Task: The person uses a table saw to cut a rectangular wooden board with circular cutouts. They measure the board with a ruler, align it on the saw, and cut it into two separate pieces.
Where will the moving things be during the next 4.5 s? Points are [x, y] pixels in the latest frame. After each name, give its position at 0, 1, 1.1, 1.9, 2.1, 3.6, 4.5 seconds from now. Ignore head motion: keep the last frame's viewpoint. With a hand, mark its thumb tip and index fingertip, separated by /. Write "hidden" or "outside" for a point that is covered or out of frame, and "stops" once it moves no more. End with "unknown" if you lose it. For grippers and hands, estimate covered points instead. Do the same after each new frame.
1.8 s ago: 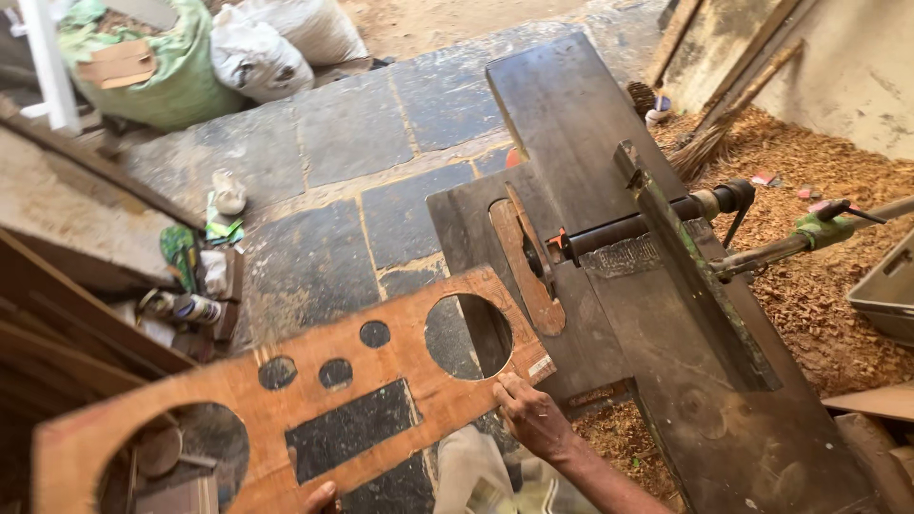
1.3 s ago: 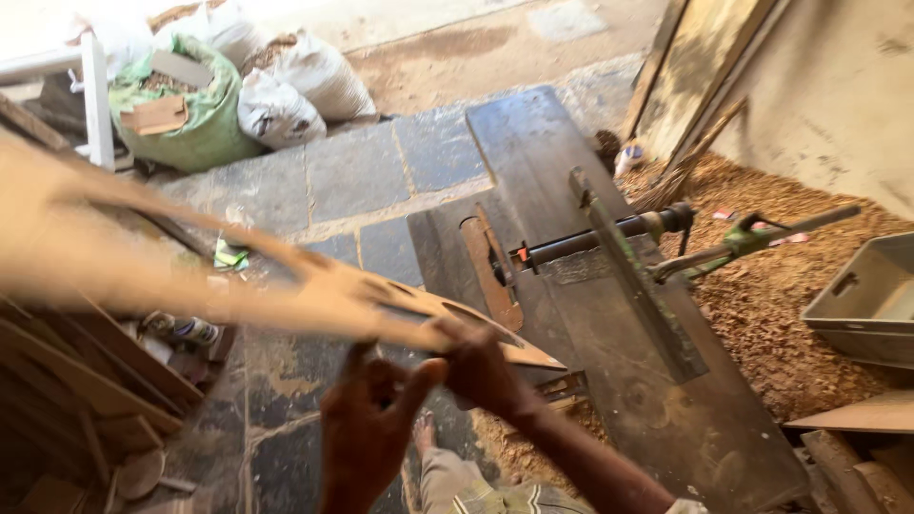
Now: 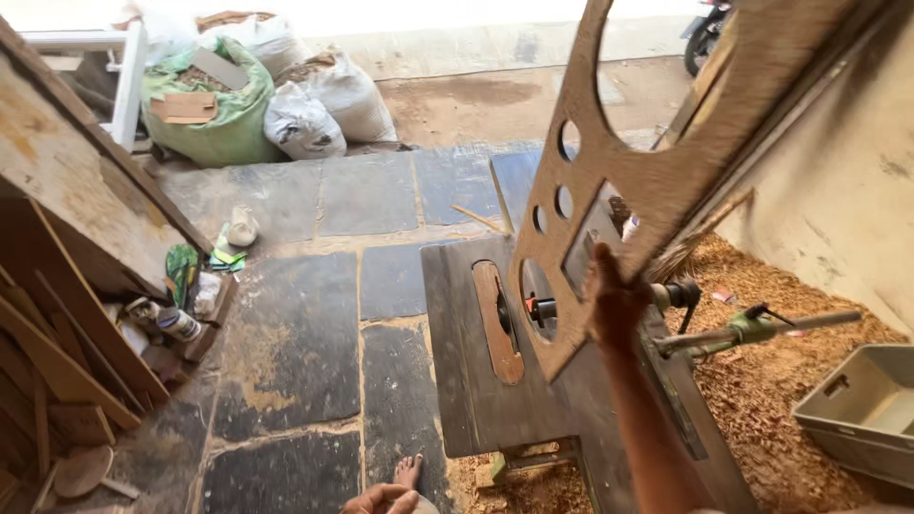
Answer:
wooden board with circular cutouts: [614, 178] [453, 426] [450, 431] [466, 407] [465, 408] [445, 410] [789, 279]
small blue tape measure: hidden outside outside [399, 513] outside outside hidden
left hand: [405, 491]/[402, 488] [363, 484]/[368, 485] [368, 496]/[374, 501] [394, 459]/[395, 466] [393, 462]/[391, 471] [340, 494]/[345, 495] [636, 373]/[652, 356]
right hand: [606, 257]/[602, 283] [471, 513]/[480, 498] outside/[524, 502] [611, 436]/[612, 441] [612, 438]/[612, 447] [607, 476]/[621, 496] outside

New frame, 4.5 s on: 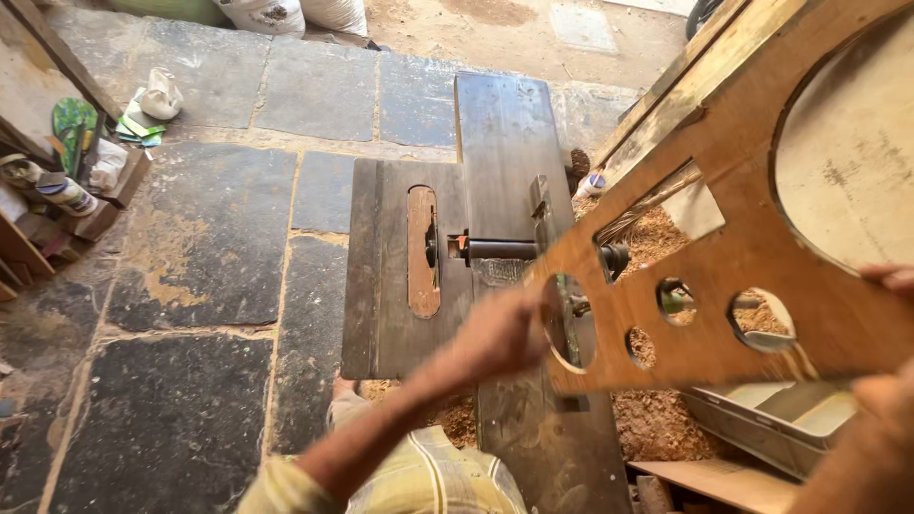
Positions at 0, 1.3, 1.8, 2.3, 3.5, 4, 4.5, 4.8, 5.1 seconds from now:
wooden board with circular cutouts: [707, 257] [656, 188] [625, 147] [619, 126] [696, 295] [677, 243] [670, 215] [663, 192] [652, 174]
left hand: [537, 325]/[558, 312] [583, 289]/[572, 263] [575, 235]/[563, 218] [568, 214]/[555, 196] [610, 402]/[600, 378] [592, 350]/[593, 339] [593, 331]/[590, 314] [586, 308]/[585, 294] [584, 293]/[578, 278]
right hand: outside/[879, 299] [817, 279]/[782, 274] [796, 264]/[763, 260] [804, 252]/[770, 248] [871, 256]/[825, 247] [873, 270]/[825, 259] [873, 238]/[822, 227] [862, 200]/[808, 195] [836, 156]/[785, 161]

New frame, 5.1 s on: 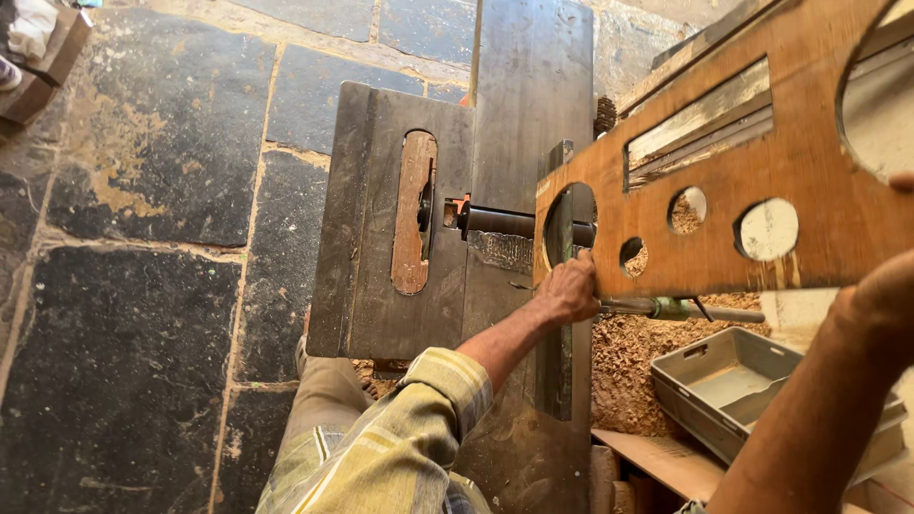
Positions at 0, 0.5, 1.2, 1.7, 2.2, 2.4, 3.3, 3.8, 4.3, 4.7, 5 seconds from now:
wooden board with circular cutouts: [707, 178] [698, 116] [692, 45] [607, 179] [471, 394] [338, 383] [272, 449] [342, 342] [351, 345] [340, 336] [340, 336]
small blue tape measure: hidden hidden hidden hidden [275, 491] [193, 513] outside [264, 425] [322, 388] [371, 356] [368, 346]
left hand: [589, 293]/[586, 276] [577, 242]/[585, 225] [595, 197]/[585, 166] [473, 260]/[436, 193] [325, 427]/[340, 412] [230, 439]/[248, 430] [179, 478]/[203, 473] [288, 364]/[299, 380] [374, 454]/[382, 393] [374, 364]/[372, 358] [378, 351]/[362, 342]
right hand: outside/[885, 205] outside/[884, 123] outside unknown

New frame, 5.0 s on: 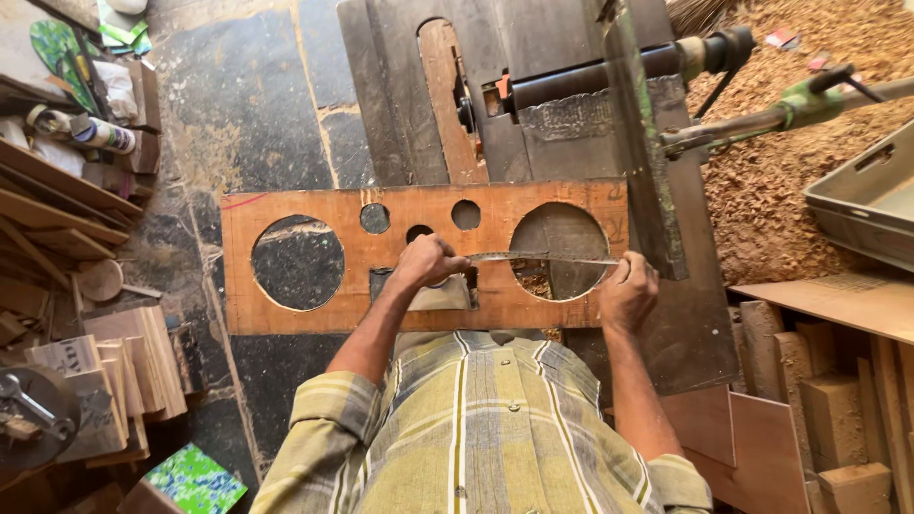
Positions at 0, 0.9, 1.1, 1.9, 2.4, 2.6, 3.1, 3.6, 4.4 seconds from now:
wooden board with circular cutouts: [424, 257] [424, 257] [424, 257] [426, 250] [427, 233] [426, 227] [420, 203] [412, 163] [432, 270]
small blue tape measure: [457, 263] [454, 259] [455, 258] [357, 351] [363, 335] [364, 329] [360, 306] [352, 269] [367, 373]
left hand: [468, 265]/[453, 261] [467, 264]/[445, 263] [467, 263]/[448, 259] [355, 317]/[356, 324] [360, 301]/[363, 306] [360, 296]/[364, 301] [356, 272]/[360, 277] [348, 233]/[352, 241] [365, 337]/[367, 342]
right hand: [623, 261]/[626, 254] [611, 315]/[629, 317] [565, 331]/[558, 334] [572, 273]/[563, 280] [587, 253]/[584, 256] [587, 247]/[586, 250] [580, 224]/[583, 228] [571, 184]/[572, 189] [587, 297]/[605, 307]

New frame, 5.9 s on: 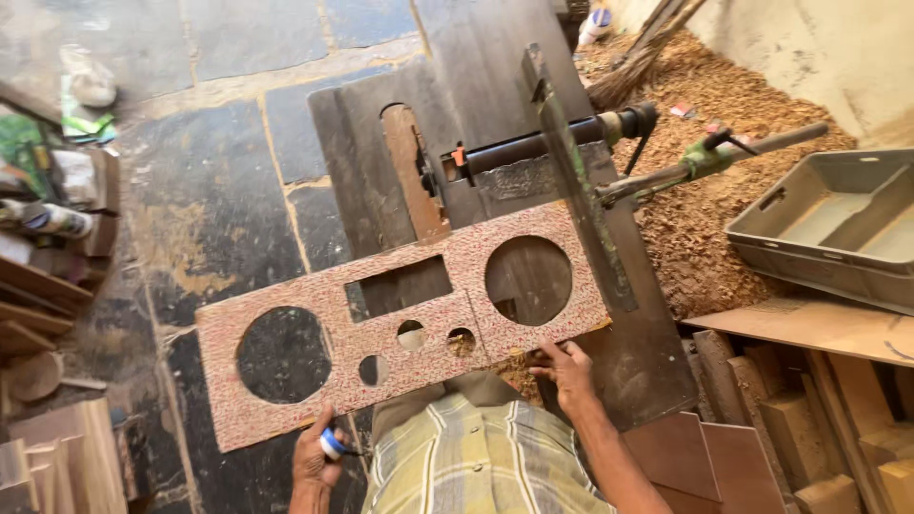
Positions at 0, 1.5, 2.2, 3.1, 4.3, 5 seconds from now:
wooden board with circular cutouts: [407, 317] [388, 233] [326, 252] [346, 361] [394, 455] [341, 413]
small blue tape measure: [331, 444] [318, 346] [311, 342] [314, 491] [287, 450] [309, 452]
square speckled wood piece with one round hole: hidden hidden [504, 202] [656, 413] [648, 398] [648, 398]
left hand: [330, 407]/[333, 411] [309, 312]/[315, 318] [304, 317]/[310, 320] [311, 454]/[310, 460] [322, 459]/[330, 450] [383, 479]/[381, 474]
right hand: [545, 340]/[545, 345] [517, 248]/[527, 253] [516, 248]/[520, 253] [631, 432]/[627, 428] [518, 460]/[519, 430] [478, 424]/[477, 411]

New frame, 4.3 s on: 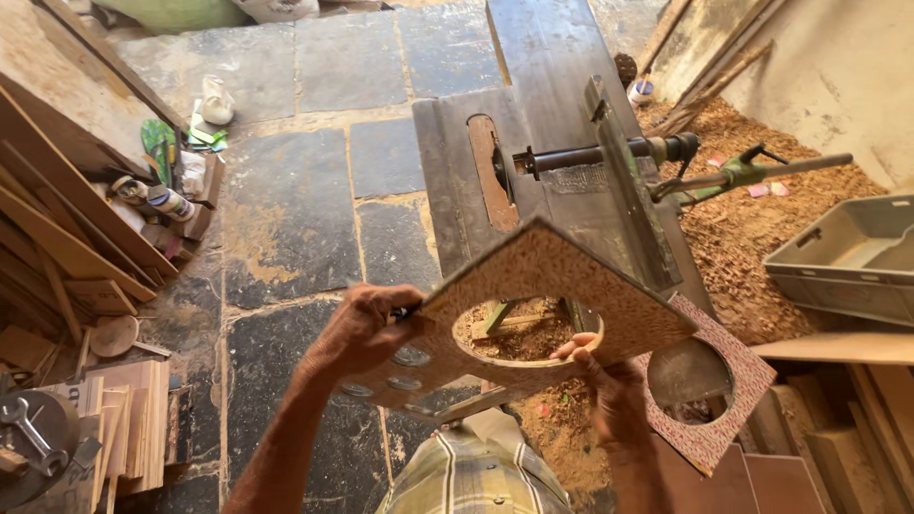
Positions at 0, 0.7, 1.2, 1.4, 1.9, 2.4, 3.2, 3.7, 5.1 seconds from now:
wooden board with circular cutouts: [478, 336] [421, 331] [411, 289] [413, 285] [414, 275] [419, 265] [416, 259] [416, 248] [414, 225]
small blue tape measure: [400, 310] [385, 367] [379, 393] [388, 383] [389, 361] [391, 349] [390, 340] [390, 329] [389, 304]
left hand: [426, 321]/[431, 318] [452, 389]/[451, 384] [381, 357]/[378, 359] [391, 351]/[385, 354] [393, 327]/[392, 335] [395, 315]/[392, 324] [392, 307]/[392, 314] [392, 295]/[393, 303] [391, 269]/[390, 275]
right hand: [582, 354]/[582, 339] [537, 357]/[536, 349] [511, 312]/[509, 317] [518, 329]/[529, 336] [499, 325]/[492, 312] [500, 316]/[493, 304] [493, 309]/[490, 303] [491, 299]/[489, 292] [486, 271]/[484, 268]

